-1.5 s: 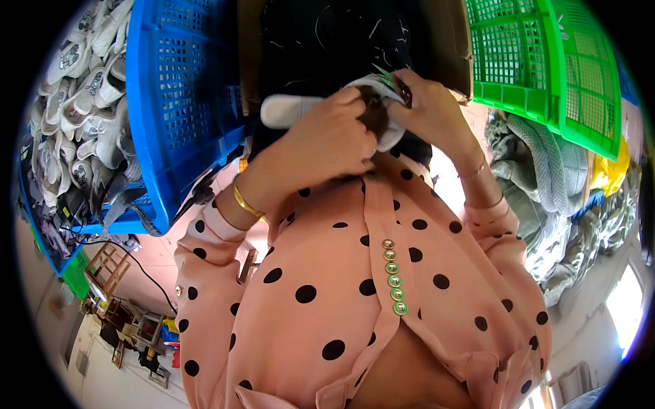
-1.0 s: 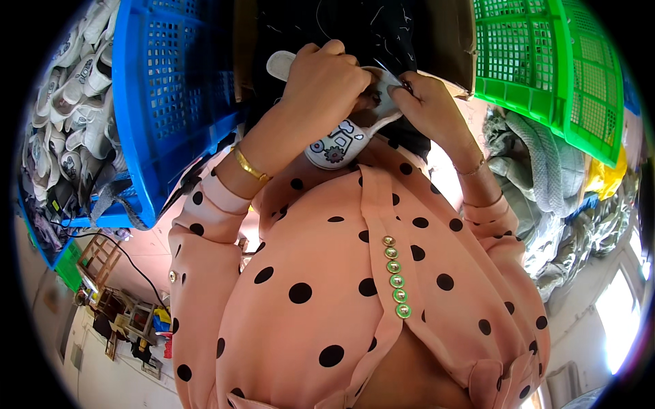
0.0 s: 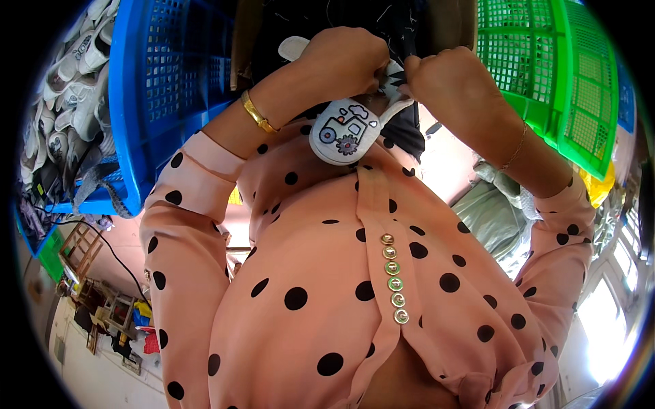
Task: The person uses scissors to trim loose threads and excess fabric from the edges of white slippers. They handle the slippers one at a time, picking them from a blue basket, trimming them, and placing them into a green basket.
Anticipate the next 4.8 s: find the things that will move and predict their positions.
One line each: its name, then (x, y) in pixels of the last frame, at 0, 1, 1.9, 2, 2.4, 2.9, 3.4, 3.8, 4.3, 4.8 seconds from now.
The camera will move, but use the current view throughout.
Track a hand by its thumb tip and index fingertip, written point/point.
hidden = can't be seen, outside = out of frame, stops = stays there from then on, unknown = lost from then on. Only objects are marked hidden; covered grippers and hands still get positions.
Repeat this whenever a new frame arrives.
white slipper with tractor print: (358, 112) (371, 110) (366, 121) (366, 121) (371, 103) (364, 95) (371, 92) (375, 93) stops
small metal thread scissors: (401, 79) (402, 74) (397, 90) (401, 88) (428, 101) (414, 90) (413, 102) (413, 103) (397, 112) (390, 113)
left hand: (368, 79)/(367, 76) (373, 81)/(374, 76) (352, 46)/(345, 26) (350, 56)/(344, 32) (353, 87)/(355, 57) (342, 88)/(352, 75) (365, 111)/(371, 102) (372, 111)/(374, 105) stops
right hand: (424, 87)/(431, 82) (436, 82)/(434, 82) (409, 99)/(429, 91) (406, 100)/(431, 92) (399, 110)/(414, 113) (396, 101)/(390, 100) (397, 104)/(398, 103) (402, 114)/(426, 109) (412, 122)/(425, 122) (422, 127)/(414, 129)

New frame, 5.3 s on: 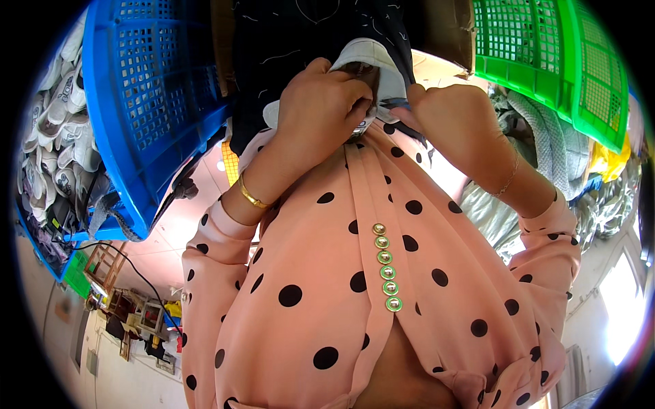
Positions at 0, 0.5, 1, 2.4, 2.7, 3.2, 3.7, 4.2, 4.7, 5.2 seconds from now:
white slipper with tractor print: (370, 82) (365, 82) (363, 85) (353, 84) (356, 85) (348, 75) (355, 44) (362, 33) (370, 22) (368, 5)
small metal thread scissors: (397, 102) (391, 103) (390, 107) (401, 104) (392, 91) (406, 91) (405, 68) (443, 29) (425, 18) outside
left hand: (360, 105)/(362, 98) (362, 121)/(371, 109) (363, 129)/(368, 116) (355, 113)/(355, 102) (358, 102)/(360, 91) (211, 73)/(216, 52) (357, 96)/(360, 68) (342, 65)/(305, 66) (367, 66)/(372, 26) (376, 48)/(367, 15)
right hand: (408, 113)/(434, 113) (416, 116)/(421, 118) (407, 117)/(420, 124) (380, 113)/(398, 112) (382, 105)/(382, 111) (391, 104)/(393, 99) (392, 80)/(384, 70) (416, 46)/(403, 47) (407, 34)/(389, 24) (403, 10)/(385, 12)

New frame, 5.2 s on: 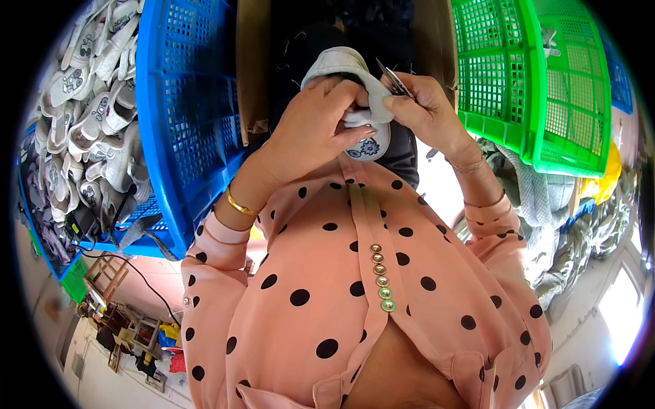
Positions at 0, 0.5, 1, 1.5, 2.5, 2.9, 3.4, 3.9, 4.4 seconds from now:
white slipper with tractor print: (363, 97) (359, 73) (342, 56) (342, 47) (310, 15) outside outside outside outside
small metal thread scissors: (397, 83) (422, 35) (414, 10) (431, 17) (455, 39) (447, 26) (516, 53) (512, 52) (420, 74)
left hand: (368, 132)/(362, 106) (370, 98)/(364, 80) (369, 71)/(366, 47) (333, 69)/(311, 31) (340, 86)/(335, 66) outside (310, 34)/(321, 12) (259, 10)/(307, 43) (313, 34)/(337, 53)
right hand: (387, 102)/(375, 102) (396, 55)/(388, 65) (384, 25)/(374, 34) (391, 28)/(388, 44) (394, 44)/(390, 34) (406, 27)/outside (463, 41)/outside (451, 28)/outside (367, 48)/outside

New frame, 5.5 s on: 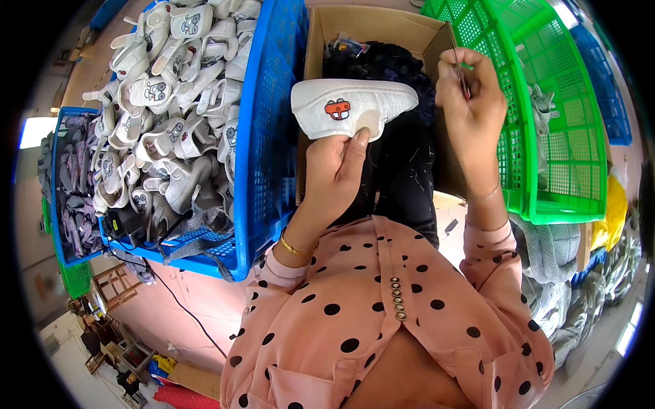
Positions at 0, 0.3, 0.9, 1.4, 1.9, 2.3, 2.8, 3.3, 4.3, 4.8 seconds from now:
white slipper with tractor print: (351, 106) (347, 113) (377, 94) (406, 109) (417, 106) (435, 93) (402, 135) (396, 141) (443, 131) hidden
small metal thread scissors: (462, 77) (489, 57) (484, 96) (467, 95) (481, 104) (496, 106) (458, 116) (454, 116) (457, 134) (458, 141)
left hand: (371, 136)/(373, 140) (366, 143)/(368, 136) (319, 99)/(345, 84) (401, 153)/(399, 103) (411, 143)/(399, 96) (401, 168)/(404, 121) (384, 115)/(379, 127) (367, 106)/(373, 133) (346, 129)/(342, 129) (238, 168)/(232, 163)
right hand: (425, 78)/(437, 64) (455, 58)/(468, 50) (464, 93)/(455, 81) (438, 94)/(436, 92) (462, 96)/(451, 101) (482, 98)/(470, 117) (452, 119)/(436, 121) (432, 118)/(430, 126) (491, 121)/(468, 112) (471, 135)/(450, 137)

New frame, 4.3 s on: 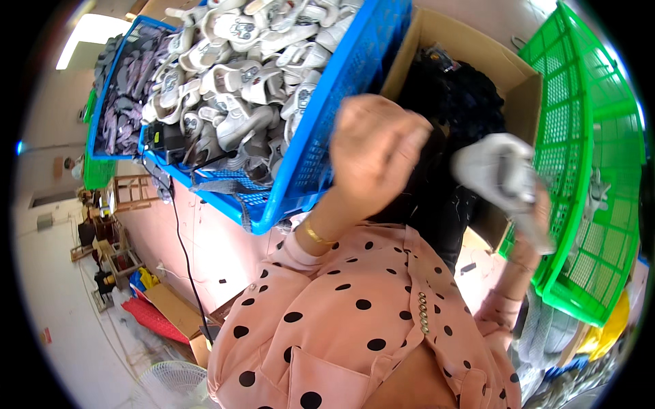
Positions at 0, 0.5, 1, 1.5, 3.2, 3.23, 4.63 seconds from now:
white slipper with tractor print: (301, 102) (304, 95) (267, 75) (437, 236) (407, 237) (407, 237) (414, 229)
small metal thread scissors: (513, 184) (511, 191) (486, 178) (472, 233) (440, 233) (440, 233) (442, 216)
left hand: (420, 136)/(417, 134) (298, 129)/(294, 123) (250, 105)/(241, 85) (416, 244)/(431, 239) (388, 183)/(391, 192) (385, 180)/(387, 189) (374, 173)/(375, 160)
right hand: (548, 186)/(531, 169) (525, 191)/(506, 184) (478, 183)/(470, 169) (455, 233)/(453, 226) (427, 239)/(447, 233) (428, 241)/(446, 233) (423, 228)/(429, 206)

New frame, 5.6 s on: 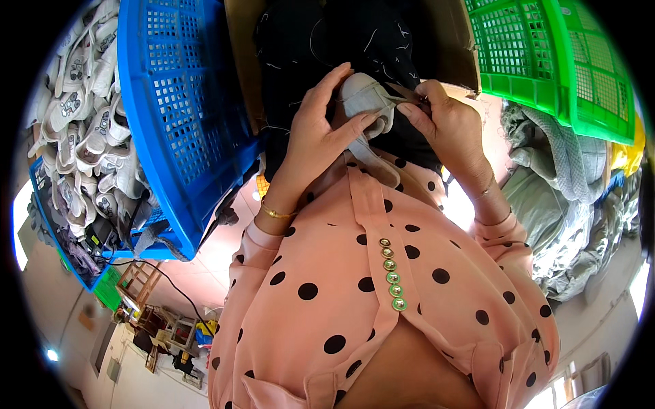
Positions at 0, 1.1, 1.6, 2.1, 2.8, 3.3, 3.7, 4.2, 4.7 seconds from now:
white slipper with tractor print: (366, 107) (364, 116) (364, 117) (364, 122) (368, 121) (365, 121) (363, 121) (363, 130) (368, 124)
small metal thread scissors: (409, 97) (391, 98) (415, 66) (396, 93) (394, 73) (390, 95) (386, 91) (393, 100) (391, 96)
left hand: (367, 115)/(349, 69) (377, 128)/(359, 80) (371, 129)/(359, 84) (370, 83)/(371, 80) (353, 71)/(360, 71) (342, 114)/(341, 103) (325, 96)/(334, 95) (346, 116)/(344, 113) (356, 107)/(349, 102)
right hand: (398, 107)/(423, 98) (387, 111)/(420, 109) (426, 61)/(407, 91) (398, 106)/(416, 109) (396, 86)/(403, 91) (380, 108)/(380, 81) (369, 104)/(372, 79) (376, 111)/(376, 84) (378, 107)/(380, 83)

